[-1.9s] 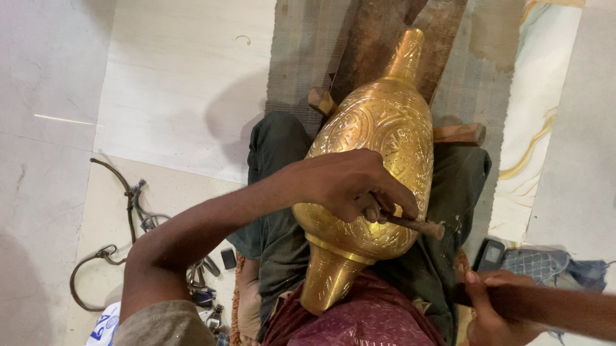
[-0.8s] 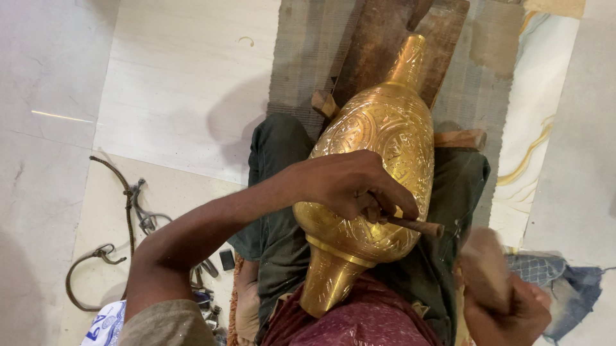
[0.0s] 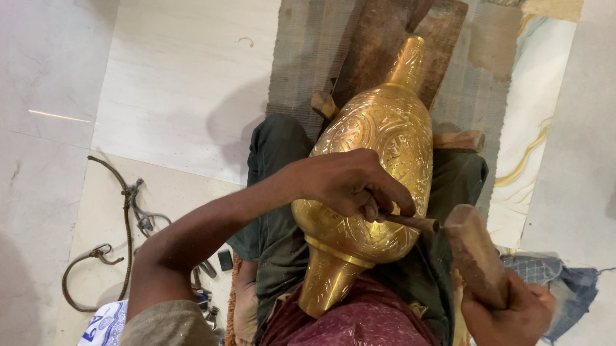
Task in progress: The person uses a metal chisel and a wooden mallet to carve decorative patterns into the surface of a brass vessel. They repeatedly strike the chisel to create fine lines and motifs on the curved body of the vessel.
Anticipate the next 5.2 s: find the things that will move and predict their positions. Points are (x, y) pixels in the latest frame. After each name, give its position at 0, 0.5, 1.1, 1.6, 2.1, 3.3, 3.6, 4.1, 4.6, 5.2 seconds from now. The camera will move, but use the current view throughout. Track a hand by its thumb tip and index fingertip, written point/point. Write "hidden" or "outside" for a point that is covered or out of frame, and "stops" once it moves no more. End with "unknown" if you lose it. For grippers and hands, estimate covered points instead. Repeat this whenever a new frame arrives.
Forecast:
metal chisel: (410, 221) (406, 222) (399, 215) (398, 215) (393, 217) (375, 176) (369, 183) (365, 184) (368, 186) (372, 187)
wooden mallet stick: (477, 257) (503, 279) (536, 277) (490, 269) (537, 289) (428, 224) (422, 173) (412, 130) (448, 101) (414, 148)
left hand: (376, 216)/(414, 213) (372, 216)/(410, 213) (362, 210)/(402, 207) (356, 207)/(401, 204) (358, 208)/(401, 207) (345, 202)/(373, 165) (347, 200)/(368, 179) (345, 196)/(361, 178) (344, 200)/(366, 178) (340, 203)/(370, 175)
right hand: (465, 282)/(479, 274) (457, 290)/(471, 272) (454, 279)/(471, 271) (471, 283)/(480, 272) (465, 274)/(482, 275) (397, 263)/(413, 252) (424, 235)/(447, 214) (461, 231)/(461, 209) (452, 212)/(456, 180) (443, 233)/(449, 209)

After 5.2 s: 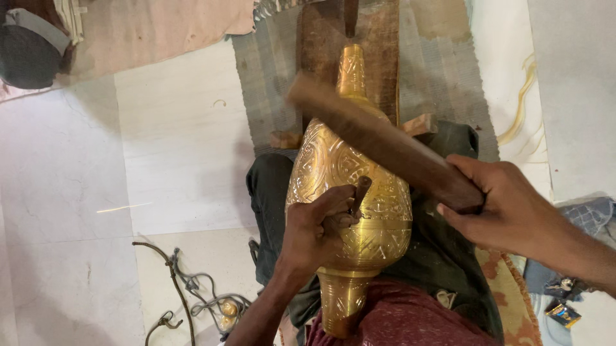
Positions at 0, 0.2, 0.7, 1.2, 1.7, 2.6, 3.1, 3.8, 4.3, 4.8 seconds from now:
metal chisel: (360, 195) (363, 195) (367, 196) (365, 204) (374, 200) (370, 208) (377, 208) (370, 211) (374, 207) (367, 209)
wooden mallet stick: (387, 144) (398, 142) (403, 164) (400, 182) (422, 161) (409, 188) (447, 169) (409, 192) (498, 160) (406, 191)
left hand: (337, 219)/(352, 185) (339, 222)/(354, 186) (333, 225)/(357, 188) (341, 225)/(361, 193) (334, 230)/(363, 192) (334, 228)/(365, 195) (333, 232)/(369, 197) stops
right hand: (444, 217)/(444, 191) (448, 222)/(452, 199) (455, 227)/(458, 194) (467, 241)/(466, 219) (461, 243)/(468, 216) (450, 242)/(459, 223) (456, 248)/(460, 217) (458, 247)/(465, 223) (447, 237)/(456, 220) (450, 247)/(459, 222)

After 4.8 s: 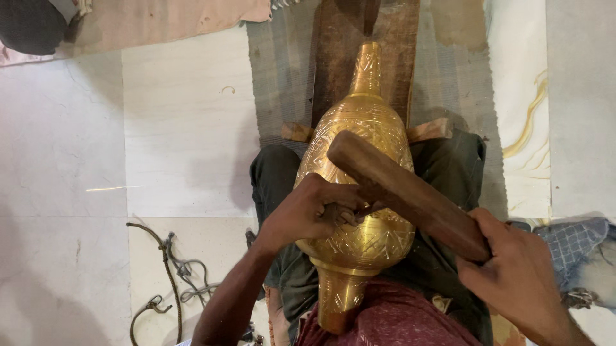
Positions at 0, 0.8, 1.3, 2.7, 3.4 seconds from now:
metal chisel: (372, 209) (368, 207) (372, 205) (361, 186) (418, 271)
wooden mallet stick: (409, 195) (410, 195) (427, 195) (503, 239) (515, 276)
left hand: (332, 227)/(373, 198) (331, 224)/(366, 198) (329, 223)/(367, 196) (353, 208)/(369, 189) (385, 256)/(417, 259)
right hand: (447, 254)/(459, 229) (453, 254)/(460, 234) (456, 250)/(461, 221) (443, 270)/(461, 248) (448, 296)/(463, 289)

